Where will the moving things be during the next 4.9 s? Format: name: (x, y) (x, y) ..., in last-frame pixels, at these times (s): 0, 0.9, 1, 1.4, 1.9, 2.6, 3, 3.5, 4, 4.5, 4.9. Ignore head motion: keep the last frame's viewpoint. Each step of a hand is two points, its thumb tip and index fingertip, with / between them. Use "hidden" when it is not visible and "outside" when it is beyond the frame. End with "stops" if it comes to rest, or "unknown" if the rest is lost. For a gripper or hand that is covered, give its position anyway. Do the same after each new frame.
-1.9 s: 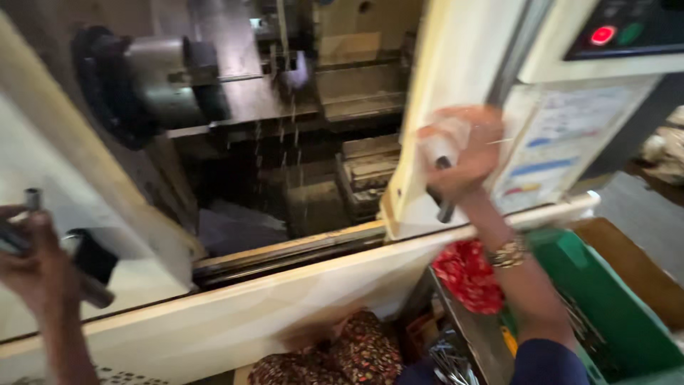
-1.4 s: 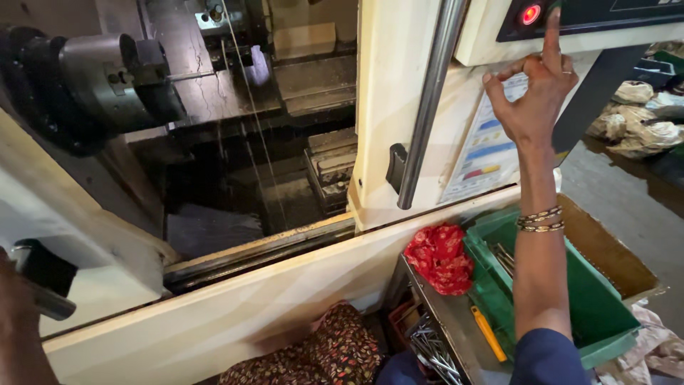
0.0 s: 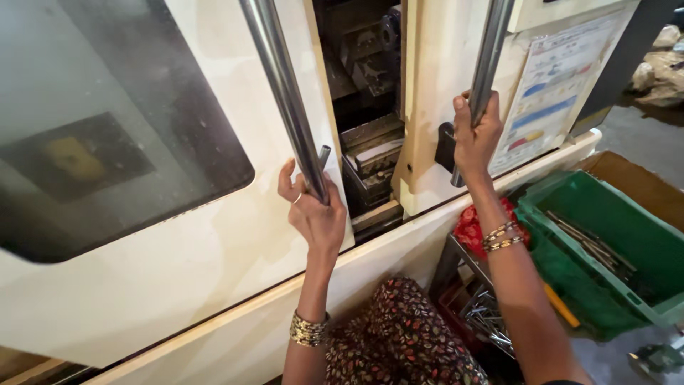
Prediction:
cream sliding machine door with window and bar handle: (150, 182) (243, 140) (248, 136) (267, 131) (257, 162) stops
short steel tube: (323, 163) (378, 129) (386, 127) (382, 173) (378, 226) (381, 238) (389, 237) (393, 235) (389, 239) (408, 213) (407, 213)
left hand: (325, 175)/(286, 163) (381, 152)/(343, 140) (389, 150)/(351, 138) (418, 140)/(377, 124) (381, 232)/(369, 227) (363, 259)/(339, 247) (375, 263)/(347, 253) (375, 263)/(347, 253) (385, 257)/(359, 249) (348, 255)/(333, 250) (348, 254)/(335, 247)
right hand: (459, 99)/(465, 101) (460, 99)/(461, 104) (460, 100)/(462, 105) (468, 100)/(465, 106) (428, 211)/(437, 187) (385, 238)/(377, 225) (401, 222)/(389, 222) (409, 218)/(390, 225) (393, 222)/(384, 231) (404, 214)/(401, 210) (405, 211)/(398, 209)

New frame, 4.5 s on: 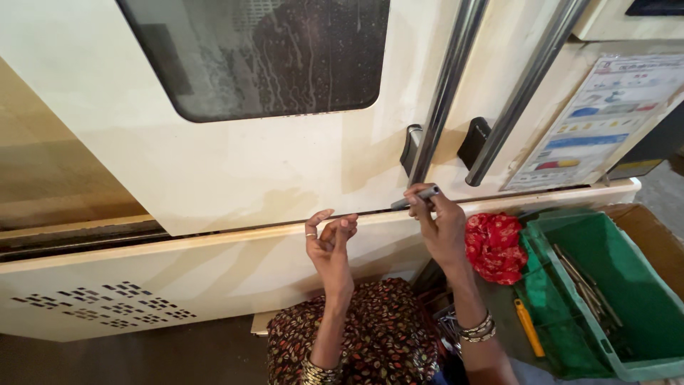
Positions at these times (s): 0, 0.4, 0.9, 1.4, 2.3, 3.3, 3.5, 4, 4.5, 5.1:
short steel tube: (415, 198) (413, 196) (400, 212) (380, 239) (450, 182) (466, 95) (469, 99) (584, 63) (554, 66) (485, 92)
left hand: (344, 220)/(331, 212) (344, 220)/(334, 210) (372, 229)/(356, 216) (365, 230)/(351, 212) (371, 230)/(351, 220) (447, 87)/(420, 54) (463, 85)/(449, 76) (461, 107)/(448, 102) (456, 111)/(448, 111) (455, 113)/(446, 107)
right hand: (410, 197)/(408, 193) (411, 193)/(406, 190) (400, 211)/(394, 209) (376, 248)/(375, 231) (474, 165)/(461, 172) (449, 106)/(460, 96) (458, 109)/(470, 107) (589, 60)/(575, 49) (620, 58)/(544, 50) (552, 62)/(480, 94)

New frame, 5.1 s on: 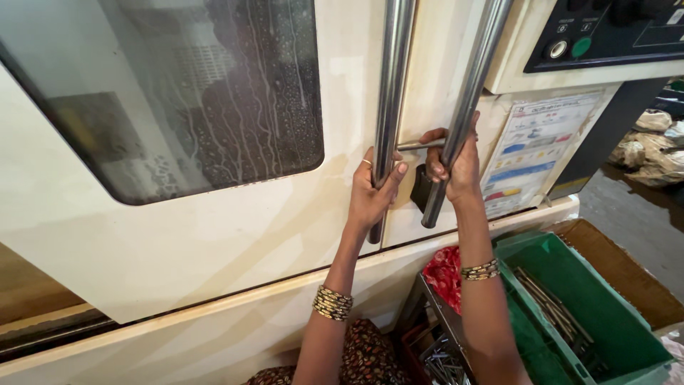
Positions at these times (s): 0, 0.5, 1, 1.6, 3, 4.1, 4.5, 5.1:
cream sliding machine door with window and bar handle: (216, 155) (216, 155) (216, 155) (211, 158) outside outside outside outside
short steel tube: (430, 143) (432, 149) (432, 150) (434, 150) (353, 181) (257, 106) (252, 90) (249, 100)
thin steel rod workpiece: hidden hidden hidden hidden (207, 104) (221, 99) (228, 96) (216, 95)
left hand: (405, 166)/(398, 160) (405, 165)/(398, 162) (402, 165)/(397, 164) (403, 158)/(388, 182) (155, 140)/(154, 165) (99, 150)/(88, 177) stops
right hand: (479, 117)/(426, 145) (467, 124)/(426, 149) (468, 126)/(426, 148) (465, 128)/(425, 151) (366, 171)/(354, 168) (267, 90)/(246, 101) (259, 72)/(236, 90) (237, 97)/(242, 98)

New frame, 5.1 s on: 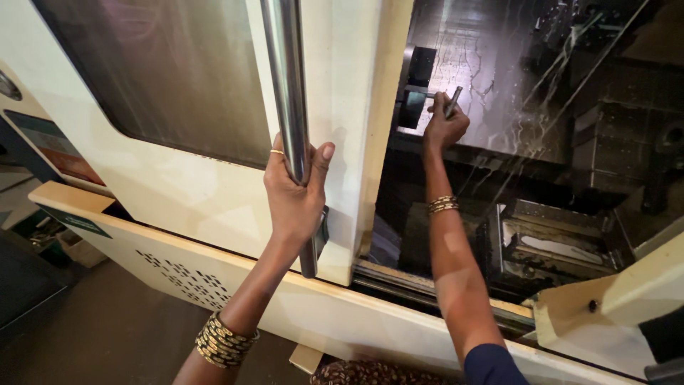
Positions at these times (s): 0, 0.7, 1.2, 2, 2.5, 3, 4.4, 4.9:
cream sliding machine door with window and bar handle: (214, 123) (213, 126) (216, 125) (208, 124) (253, 129) (294, 149) (433, 146) (442, 158)
short steel tube: (452, 104) (445, 104) (444, 105) (437, 139) outside outside outside outside
left hand: (330, 145)/(311, 162) (333, 141)/(312, 160) (336, 142)/(313, 161) (337, 151)/(320, 165) (329, 165)/(323, 189) (422, 205)/(405, 220) (656, 279)/(636, 247) (534, 381)/(494, 325)
right hand: (442, 97)/(445, 98) (433, 112)/(438, 95) (432, 114)/(432, 107) (426, 143)/(456, 110) outside outside outside outside

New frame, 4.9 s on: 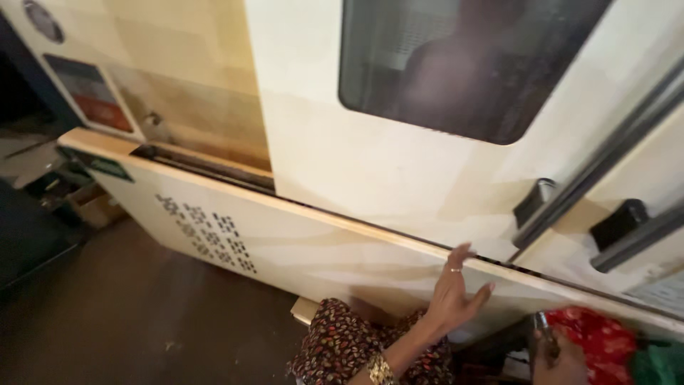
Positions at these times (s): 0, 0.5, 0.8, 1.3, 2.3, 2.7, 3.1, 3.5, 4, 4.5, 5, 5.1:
short steel tube: (545, 332) (518, 339) (536, 344) (560, 361) (548, 367) (552, 365) (552, 361) (559, 356) (567, 360) (585, 316) (579, 302) (583, 300)
left hand: (495, 286)/(467, 243) (518, 337)/(518, 322) (528, 354)/(528, 332) (545, 378)/(536, 322) outside/(530, 335) (544, 384)/(536, 340) (540, 378)/(530, 334) (536, 370)/(534, 328) (559, 378)/(544, 320) (568, 331)/(550, 278) (571, 322)/(538, 264) (566, 320)/(537, 262)
right hand: (537, 333)/(548, 328) (512, 346)/(510, 324) (526, 354)/(527, 342) (549, 358)/(543, 350) (545, 345)/(543, 343) (558, 351)/(545, 354) (553, 358)/(555, 355) (557, 352)/(557, 341) (575, 347)/(561, 350) (580, 313)/(579, 304) (603, 306)/(574, 293) (581, 304)/(565, 296)

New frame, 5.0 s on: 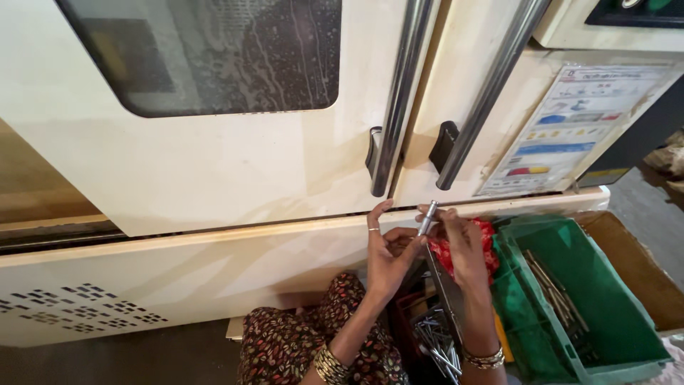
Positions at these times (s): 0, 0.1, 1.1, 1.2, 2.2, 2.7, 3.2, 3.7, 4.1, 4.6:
short steel tube: (426, 221) (428, 218) (427, 223) (419, 221) (424, 207) (428, 209) (429, 214) (427, 210) (433, 218) (413, 221)
left hand: (425, 240)/(391, 203) (423, 240)/(389, 202) (419, 239)/(394, 211) (410, 234)/(390, 211) (411, 236)/(393, 209) (417, 238)/(396, 210) (418, 240)/(397, 212) (413, 238)/(394, 208) (422, 233)/(390, 204) (409, 214)/(386, 189)
right hand: (441, 217)/(423, 215) (428, 222)/(418, 220) (436, 213)/(418, 228) (434, 217)/(414, 225) (422, 234)/(435, 220) (425, 235)/(429, 225) (425, 235)/(430, 229) (431, 237)/(434, 213) (438, 236)/(434, 222) (410, 239)/(422, 225)

